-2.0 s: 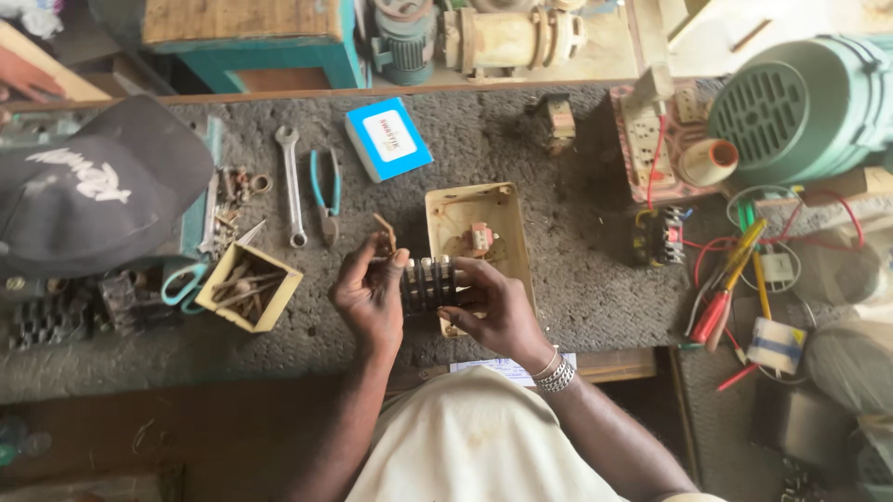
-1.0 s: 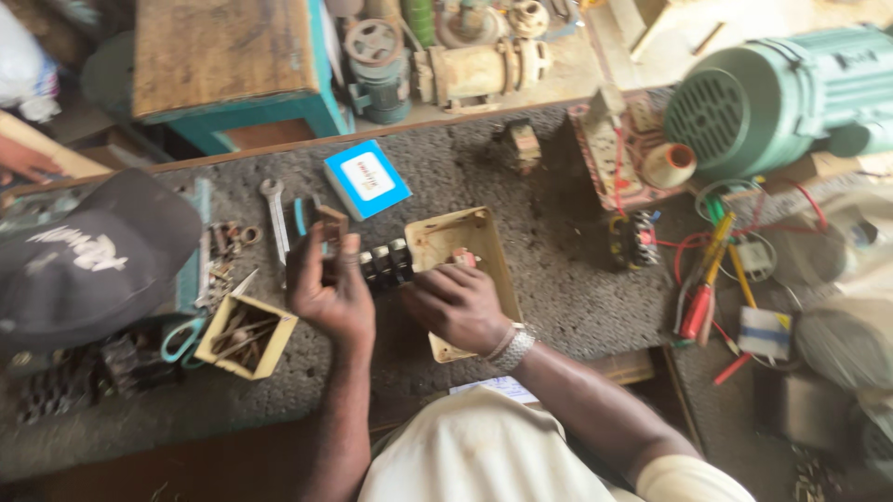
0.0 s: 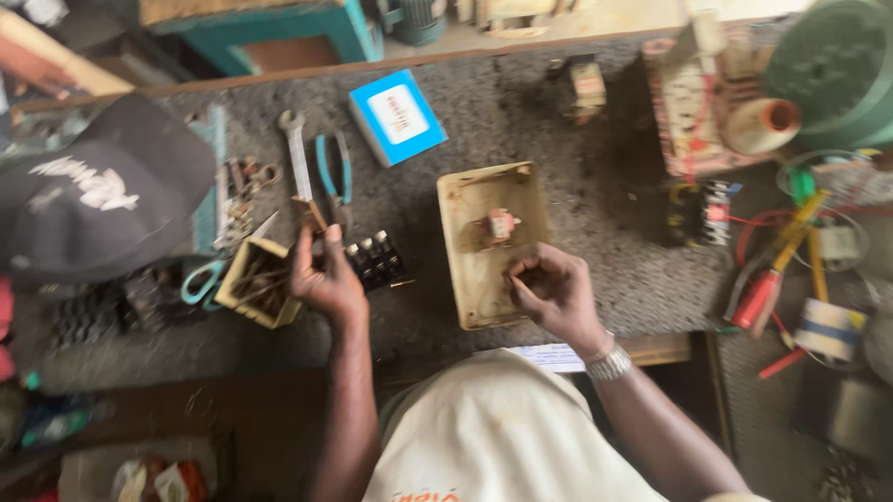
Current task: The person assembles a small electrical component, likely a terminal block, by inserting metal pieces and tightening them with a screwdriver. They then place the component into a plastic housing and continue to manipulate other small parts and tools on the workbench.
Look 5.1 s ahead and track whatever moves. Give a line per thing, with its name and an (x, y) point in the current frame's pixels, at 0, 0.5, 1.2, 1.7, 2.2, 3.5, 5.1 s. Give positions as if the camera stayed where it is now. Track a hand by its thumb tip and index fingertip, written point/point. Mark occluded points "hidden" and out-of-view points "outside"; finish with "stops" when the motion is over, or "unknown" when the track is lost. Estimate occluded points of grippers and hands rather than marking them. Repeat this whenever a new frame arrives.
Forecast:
flat brown strip with holes: (310, 213) (290, 252) (316, 225) (340, 209) (348, 201) (333, 205) hidden
beige plastic housing: (494, 244) (494, 244) (515, 269) (506, 239) stops
left hand: (334, 228)/(308, 217) (314, 262)/(288, 253) (339, 228)/(314, 215) (360, 223)/(333, 206) (361, 215)/(334, 201) (352, 215)/(328, 205) (329, 208)/(314, 198)
right hand: (505, 278)/(507, 274) (486, 239)/(490, 210) (558, 299)/(568, 253) (536, 304)/(534, 295) (534, 286)/(531, 285) (412, 315)/(417, 304) (498, 213)/(508, 206)

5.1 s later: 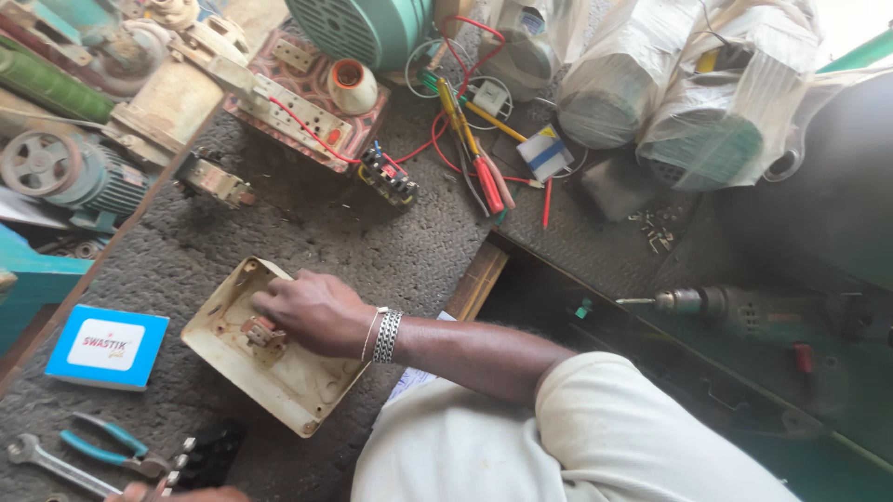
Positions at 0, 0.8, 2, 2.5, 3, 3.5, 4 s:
flat brown strip with holes: hidden outside hidden (244, 417) (227, 434) (231, 417) hidden
black contactor with red wires: (386, 179) (386, 179) (420, 145) (417, 154) stops
small white and blue box: (544, 152) (544, 152) (544, 152) (530, 155) (522, 203) (546, 160) (516, 148)
left hand: (137, 471)/(120, 475) (142, 498)/outside (292, 398)/(264, 397) (276, 405)/(264, 410) (260, 424)/(252, 430) (264, 412)/(256, 413) (286, 387)/(254, 388)
right hand: (264, 325)/(267, 310) (352, 254)/(343, 230) (430, 176)/(419, 119) (512, 177)/(521, 118) (525, 228)/(508, 189) (531, 181)/(532, 129) (502, 184)/(490, 122)

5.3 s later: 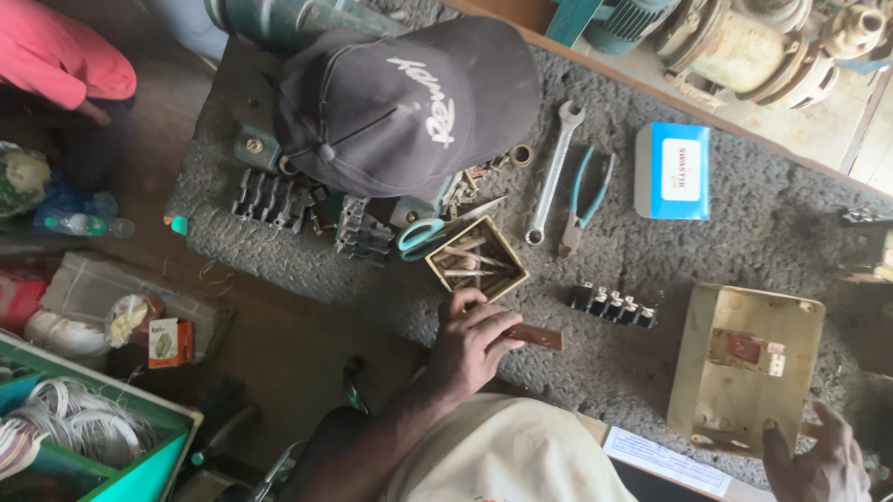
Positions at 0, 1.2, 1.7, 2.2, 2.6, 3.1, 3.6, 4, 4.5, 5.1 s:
flat brown strip with holes: (536, 336) (526, 308) (562, 355) (562, 355) (583, 351) (612, 353) (635, 365) (691, 390) (813, 440) (848, 456)
left hand: (521, 343)/(517, 316) (511, 316)/(515, 287) (552, 359)/(552, 332) (558, 368)/(553, 342) (575, 368)/(572, 344) (606, 376)/(602, 348) (629, 390)/(625, 360) (684, 409)/(691, 383) (793, 423)/(783, 413) (680, 334)/(685, 283)
right hand: (770, 432)/(820, 415) (681, 380)/(719, 355) (865, 289)/outside outside outside (773, 410)/(780, 394) (769, 376)/(774, 369) (768, 378)/(780, 366) (858, 440)/(865, 434) (838, 444)/(852, 437)

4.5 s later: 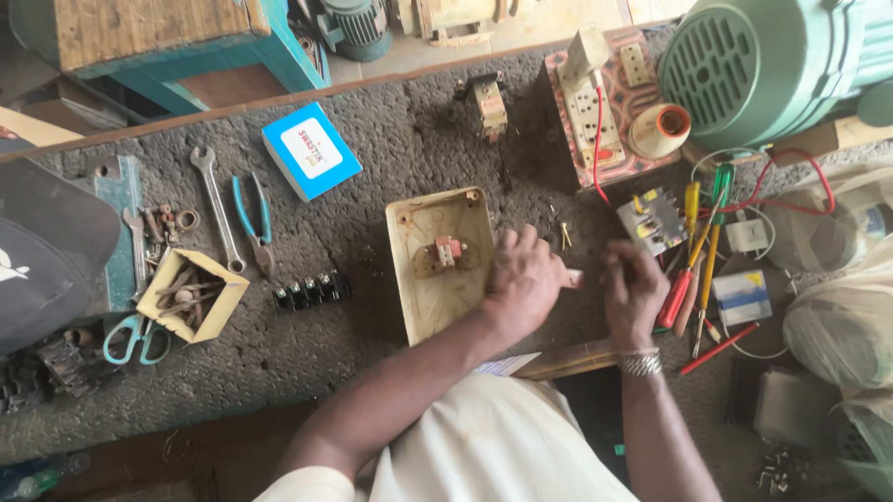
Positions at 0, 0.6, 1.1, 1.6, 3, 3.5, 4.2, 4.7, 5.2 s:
black terminal block: (310, 291) (310, 291) (340, 334) (305, 378) (328, 262) (303, 333) (308, 325) (301, 338) (309, 354)
beige plastic housing: (444, 262) (444, 262) (444, 262) (452, 271) (447, 278) (424, 277) (421, 261) (430, 237) (664, 182)
left hand: (548, 274)/(542, 270) (365, 277)/(312, 241) (384, 333)/(332, 341) (372, 387)/(246, 423) (318, 261)/(305, 243) (277, 342)/(259, 309) (271, 329)/(262, 302) (260, 338)/(259, 311) (282, 344)/(264, 322)
right hand: (611, 251)/(612, 242) (587, 267)/(586, 255) (497, 275)/(510, 224) (497, 275)/(506, 231) (489, 244)/(458, 215) (371, 246)/(372, 254) (475, 278)/(465, 229) (470, 264)/(466, 214) (659, 136)/(679, 87)

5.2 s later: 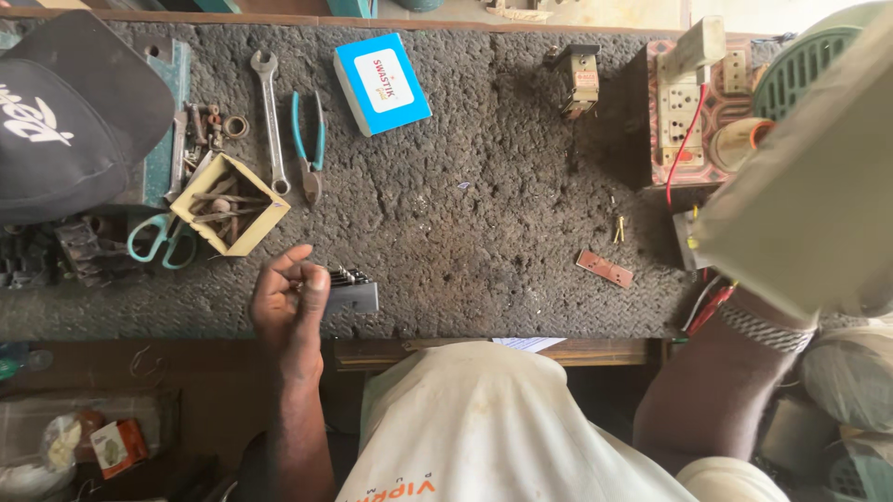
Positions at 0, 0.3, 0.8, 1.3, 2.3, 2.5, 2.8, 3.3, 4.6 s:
black terminal block: (346, 291) (385, 262) (412, 260) stops
beige plastic housing: (809, 188) (543, 183) (496, 208) (501, 208) (496, 200) stops
blue Swastik cardboard box: (382, 82) (382, 82) (382, 82) (367, 16) (215, 442) (187, 429) hidden hidden hidden
small yellow box of screws: (230, 204) (230, 204) (230, 204) (230, 204) (230, 204) (230, 204) (230, 204) (287, 268) (217, 232)
teal-handled scissors: (163, 237) (163, 237) (163, 237) (163, 237) (163, 237) (163, 237) (163, 237) (163, 237) (152, 279)
black ribbed plastic part: (95, 251) (95, 251) (95, 251) (95, 251) (95, 251) (95, 251) (95, 251) outside (76, 261)
left hand: (326, 275)/(307, 249) (425, 280)/(362, 201) (448, 264)/(423, 163) (393, 102)/outside (171, 435)/(191, 404) (171, 401)/(140, 365) (163, 273)/(53, 231) (61, 321)/outside (167, 294)/(157, 258)
right hand: (781, 145)/(817, 99) (577, 236)/(586, 198) (549, 226)/(547, 209) (561, 227)/(554, 218) (602, 213)/(601, 203) (478, 221)/(474, 201) (247, 261)/(237, 164) (290, 310)/(285, 221) (250, 166)/(197, 161)

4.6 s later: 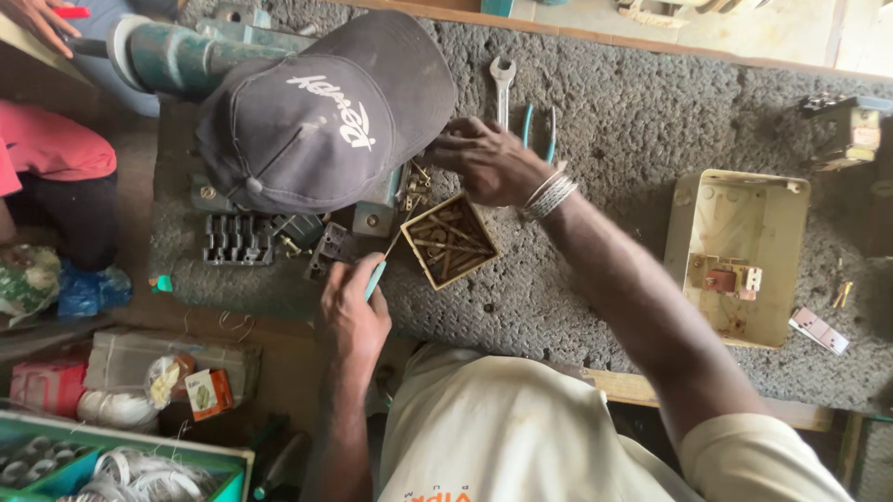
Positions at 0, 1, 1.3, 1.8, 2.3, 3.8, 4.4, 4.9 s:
teal-handled scissors: (377, 275) (376, 286) (343, 288) (356, 285) (351, 286) hidden hidden hidden
left hand: (379, 289)/(380, 253) (381, 292)/(380, 262) (352, 295)/(353, 269) (364, 293)/(366, 266) (362, 294)/(363, 269) (455, 302)/(421, 273) (440, 292)/(418, 265) (434, 304)/(412, 254)
right hand: (469, 173)/(418, 161) (468, 158)/(445, 160) (469, 177)/(431, 172) (479, 191)/(441, 175) (499, 172)/(486, 168) (504, 205)/(490, 180) (443, 185)/(433, 181) (439, 183)/(433, 178)

